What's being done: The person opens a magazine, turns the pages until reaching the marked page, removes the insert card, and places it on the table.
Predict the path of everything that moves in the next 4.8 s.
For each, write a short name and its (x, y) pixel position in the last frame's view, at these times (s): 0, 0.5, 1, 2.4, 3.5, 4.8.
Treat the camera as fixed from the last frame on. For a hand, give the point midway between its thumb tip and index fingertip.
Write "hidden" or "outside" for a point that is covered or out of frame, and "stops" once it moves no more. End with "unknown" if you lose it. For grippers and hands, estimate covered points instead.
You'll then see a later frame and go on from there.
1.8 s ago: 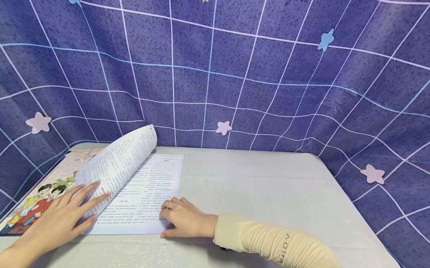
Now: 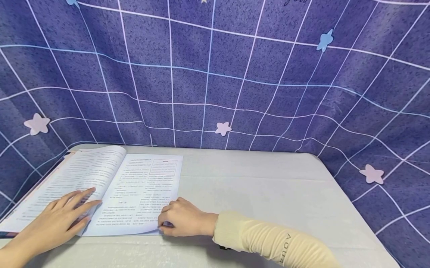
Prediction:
left hand: (92, 209) (93, 213) (96, 215) (99, 222) (102, 222) (98, 215)
right hand: (157, 229) (157, 229) (157, 229) (156, 222) (153, 212) (159, 197)

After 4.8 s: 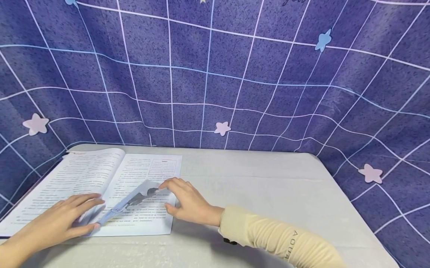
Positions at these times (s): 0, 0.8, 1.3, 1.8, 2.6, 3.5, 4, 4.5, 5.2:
left hand: (97, 215) (93, 202) (93, 202) (96, 205) (95, 208) (98, 208) (95, 209) stops
right hand: (158, 197) (155, 213) (153, 222) (153, 227) (151, 230) (151, 230) (153, 229) stops

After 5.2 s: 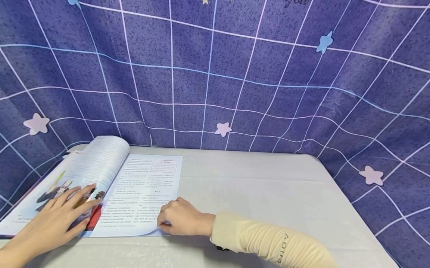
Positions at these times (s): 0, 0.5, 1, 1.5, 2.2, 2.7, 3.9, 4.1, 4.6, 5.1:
left hand: (94, 210) (94, 214) (97, 220) (99, 222) (99, 221) (99, 220) (96, 209) (93, 205) (91, 202) (93, 201)
right hand: (156, 228) (156, 227) (152, 219) (150, 213) (150, 210) (151, 203) (153, 209) (153, 213) (153, 222) (154, 226)

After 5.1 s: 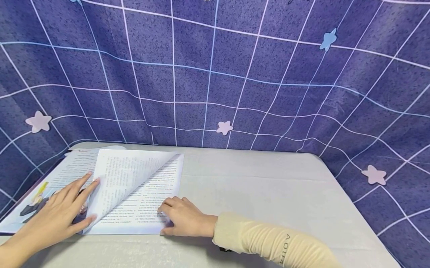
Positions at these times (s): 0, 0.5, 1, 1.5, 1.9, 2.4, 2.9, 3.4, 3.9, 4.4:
left hand: (94, 199) (98, 202) (98, 205) (97, 206) (98, 206) (100, 207) (100, 207) (97, 207) (95, 209) (98, 214)

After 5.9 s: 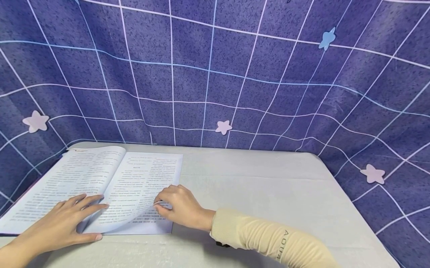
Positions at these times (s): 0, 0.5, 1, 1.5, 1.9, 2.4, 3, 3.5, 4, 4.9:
left hand: (100, 221) (100, 221) (100, 220) (99, 220) (97, 217) (95, 209) (91, 202) (91, 200) (93, 201) (97, 205)
right hand: (150, 205) (151, 205) (152, 207) (154, 200) (155, 195) (154, 203) (152, 214) (153, 223) stops

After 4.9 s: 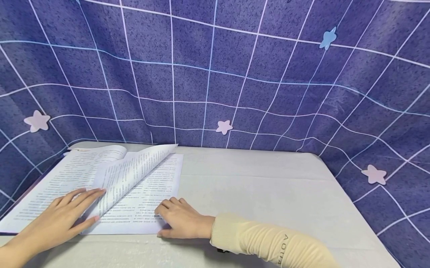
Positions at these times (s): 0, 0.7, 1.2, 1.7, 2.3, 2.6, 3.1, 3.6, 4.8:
left hand: (97, 204) (99, 203) (100, 204) (100, 205) (97, 205) (95, 204) (94, 208) (95, 213) (99, 220)
right hand: (152, 226) (152, 226) (153, 226) (153, 226) (156, 223) (157, 223) (155, 220) (154, 214) (150, 204)

